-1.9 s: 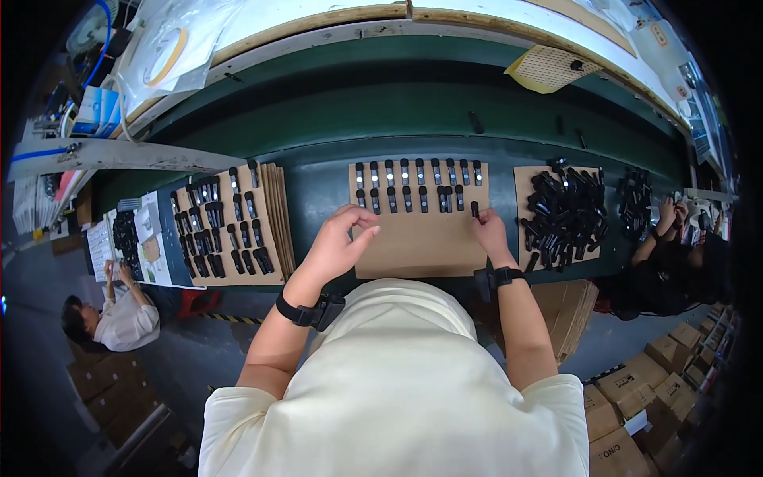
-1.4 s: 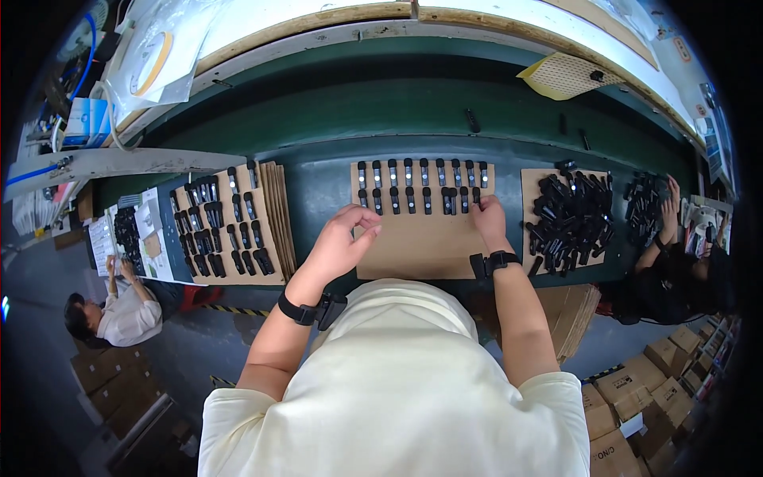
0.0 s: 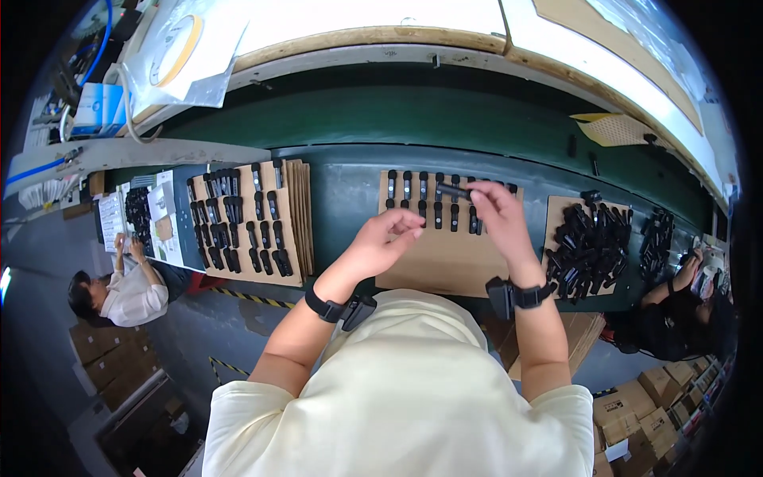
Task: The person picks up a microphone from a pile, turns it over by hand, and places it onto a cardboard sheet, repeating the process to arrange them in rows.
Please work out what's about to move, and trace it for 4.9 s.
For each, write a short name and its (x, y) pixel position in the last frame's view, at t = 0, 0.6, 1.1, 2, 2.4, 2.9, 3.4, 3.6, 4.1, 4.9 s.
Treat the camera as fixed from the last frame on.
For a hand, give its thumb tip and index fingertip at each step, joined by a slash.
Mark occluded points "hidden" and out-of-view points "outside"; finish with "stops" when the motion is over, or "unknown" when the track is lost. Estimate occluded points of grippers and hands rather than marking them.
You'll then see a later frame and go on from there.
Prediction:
small black microphone: (455, 191) (448, 342) (447, 357) (403, 266) (387, 246) (389, 236) stops
small black microphone: (571, 145) (571, 145) (571, 145) (571, 145) (571, 145) (571, 145) (571, 145) (571, 145) (571, 145) (469, 250)
small black microphone: (594, 163) (594, 163) (594, 163) (594, 163) (594, 163) (594, 163) (594, 163) (535, 149) (502, 117) (512, 261)
left hand: (417, 233)/(420, 226) (434, 286)/(441, 266) (434, 290)/(438, 274) (402, 254)/(398, 244) (394, 243)/(384, 241) (394, 236)/(384, 233) (390, 238)/(375, 235) (378, 244)/(364, 243) (359, 267)/(352, 270) (460, 265)/(461, 243)
right hand: (472, 198)/(468, 189) (455, 285)/(458, 265) (452, 291)/(457, 276) (457, 281)/(461, 262) (500, 277)/(501, 261) (523, 275)/(525, 260) (545, 207)/(547, 195) (537, 163)/(541, 153) (494, 121)/(502, 110) (473, 261)/(471, 243)

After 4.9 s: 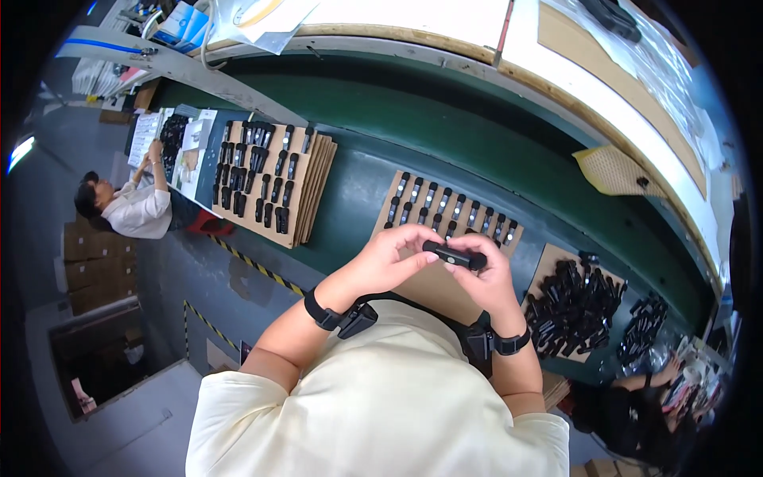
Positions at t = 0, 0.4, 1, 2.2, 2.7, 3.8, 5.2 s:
small black microphone: (448, 254) (411, 293) (338, 315) (399, 240) stops
small black microphone: (477, 261) (381, 384) (234, 388) (397, 245) (403, 242) (264, 320) (412, 261)
left hand: (434, 263)/(442, 245) (403, 297)/(412, 277) (355, 308)/(358, 296) (369, 247)/(370, 242) (371, 249)/(372, 243) (334, 308)/(337, 293) (363, 237)/(369, 236)
right hand: (448, 266)/(451, 247) (429, 305)/(438, 289) (375, 322)/(384, 308) (401, 249)/(416, 250) (410, 248)/(422, 245) (350, 313)/(355, 300) (418, 265)/(428, 263)

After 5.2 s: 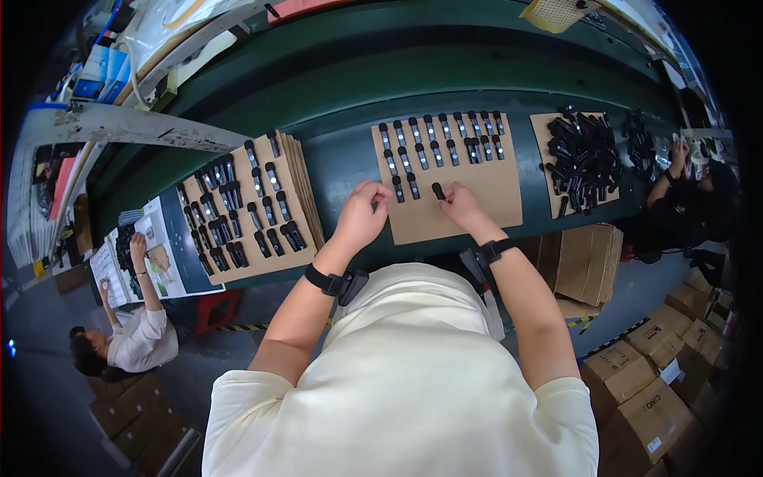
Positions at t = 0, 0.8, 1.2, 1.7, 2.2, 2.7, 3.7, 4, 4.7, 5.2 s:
small black microphone: (440, 193) hidden hidden (432, 180) stops
small black microphone: hidden hidden (555, 182) (558, 168) (556, 162) (491, 219) (449, 198) (448, 188) (445, 181) (445, 181)
small black microphone: hidden (493, 48) (493, 48) (493, 48) (493, 48) (493, 48) (493, 48) (493, 48) (493, 48) (369, 80)
left hand: (383, 200)/(387, 195) (407, 190)/(408, 187) (450, 182)/(452, 179) (480, 176)/(479, 174) (523, 185)/(524, 157) (461, 236)/(471, 206) (424, 205)/(427, 185) (387, 183)/(387, 174) (379, 122)/(378, 117) (365, 89)/(363, 88)
right hand: (441, 202)/(447, 196) (466, 198)/(469, 198) (548, 187)/(552, 185) (552, 176)/(556, 170) (534, 186)/(541, 164) (486, 228)/(497, 206) (455, 212)/(457, 198) (447, 198)/(456, 194) (458, 177)/(466, 176) (519, 96)/(521, 82)

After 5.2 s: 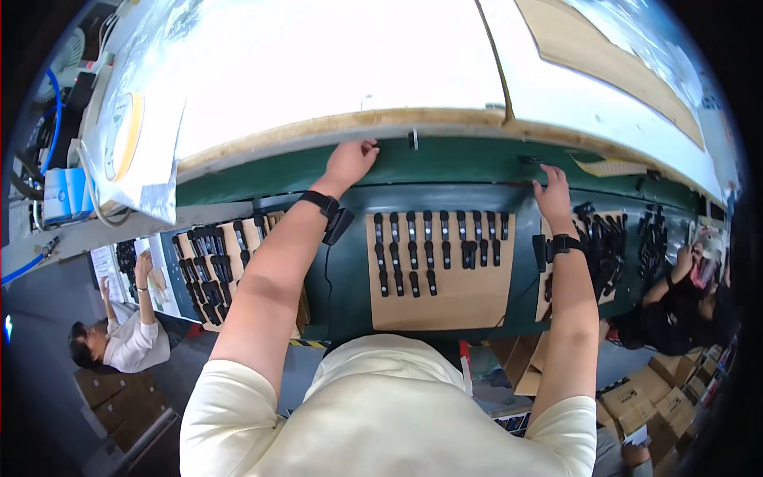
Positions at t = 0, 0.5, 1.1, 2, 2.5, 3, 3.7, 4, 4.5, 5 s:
small black microphone: (371, 147) (370, 179) (370, 245) (368, 343) (364, 313) (370, 328) (394, 371) (388, 394) (382, 414) (375, 425)
small black microphone: (532, 160) (509, 209) (460, 292) (406, 387) (460, 272) (450, 263) (447, 281) stops
left hand: (367, 151)/(366, 148) (378, 154)/(375, 146) (359, 242)/(364, 233) (385, 398)/(381, 388) (372, 347)/(370, 324) (367, 343)/(366, 326) (374, 395)/(372, 381) (376, 403)/(380, 393) (378, 412)/(380, 407) (376, 411)/(377, 403)
right hand: (536, 181)/(542, 165) (521, 192)/(518, 180) (450, 304)/(457, 284) (407, 401)/(405, 394) (454, 286)/(460, 280) (447, 275)/(458, 267) (413, 388)/(412, 370) (405, 411)/(407, 403) (394, 416)/(399, 409) (398, 411)/(399, 412)

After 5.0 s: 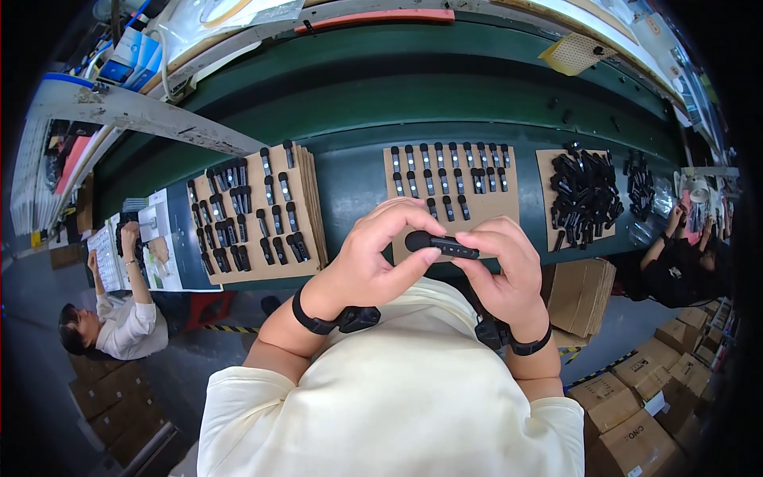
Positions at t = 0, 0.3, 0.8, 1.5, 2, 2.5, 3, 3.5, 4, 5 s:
small black microphone: (442, 244) (442, 239) (439, 250) (417, 248) (476, 213) (477, 205) stops
small black microphone: (552, 103) (552, 103) (552, 103) (552, 103) (552, 103) (552, 103) (552, 103) (552, 103) (512, 142) (442, 208)
small black microphone: (566, 116) (566, 116) (566, 116) (566, 116) (566, 116) (566, 116) (566, 116) (502, 67) (478, 81) (162, 375)
left hand: (434, 253)/(438, 230) (433, 236)/(431, 228) (450, 231)/(447, 220) (453, 229)/(454, 215) (401, 201)/(395, 201) (396, 202)/(390, 204) (401, 195)/(395, 197) (384, 189)/(378, 192) (400, 185)/(396, 185) (442, 227)/(437, 207)
right hand: (455, 259)/(463, 236) (454, 254)/(460, 233) (485, 242)/(488, 228) (471, 227)/(476, 210) (477, 224)/(483, 218) (472, 216)/(481, 211) (503, 169)/(511, 166) (510, 114)/(523, 112) (497, 106)/(498, 95) (466, 214)/(461, 197)

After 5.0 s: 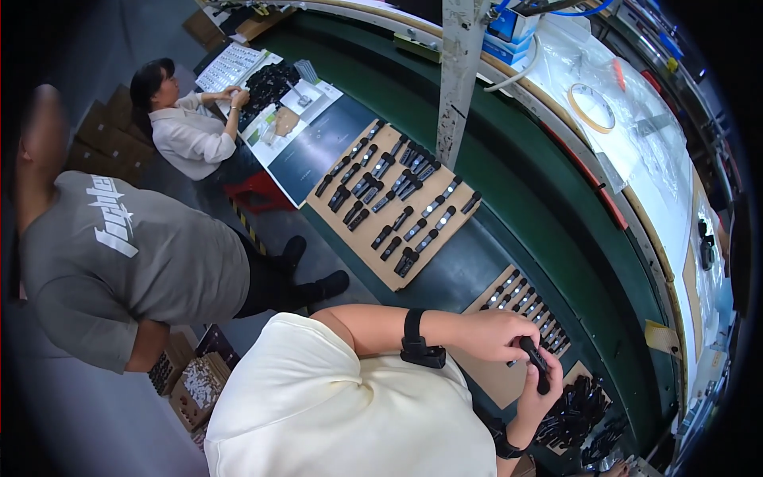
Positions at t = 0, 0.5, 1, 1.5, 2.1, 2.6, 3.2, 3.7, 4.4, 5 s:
small black microphone: (532, 352) (516, 361) (521, 364) (506, 359) (516, 362) (529, 365) stops
small black microphone: (542, 382) (549, 400) (576, 414) (532, 385) (529, 373) (553, 379) (563, 398) (562, 398) (538, 371) (534, 370)
left hand: (520, 361)/(528, 348) (504, 369)/(520, 359) (508, 366)/(519, 350) (500, 349)/(513, 339) (491, 330)/(499, 322) (506, 354)/(518, 344) (504, 377)/(523, 371) (504, 379)/(523, 369) (502, 354)/(517, 345) (498, 322)/(502, 315)
right hand: (532, 365)/(540, 354) (519, 373)/(534, 361) (518, 379)/(536, 368) (503, 369)/(510, 364) (513, 365)/(517, 369) (518, 378)/(530, 371) (512, 388)/(530, 379) (514, 387)/(529, 380) (507, 371)/(515, 366) (517, 371)/(520, 374)

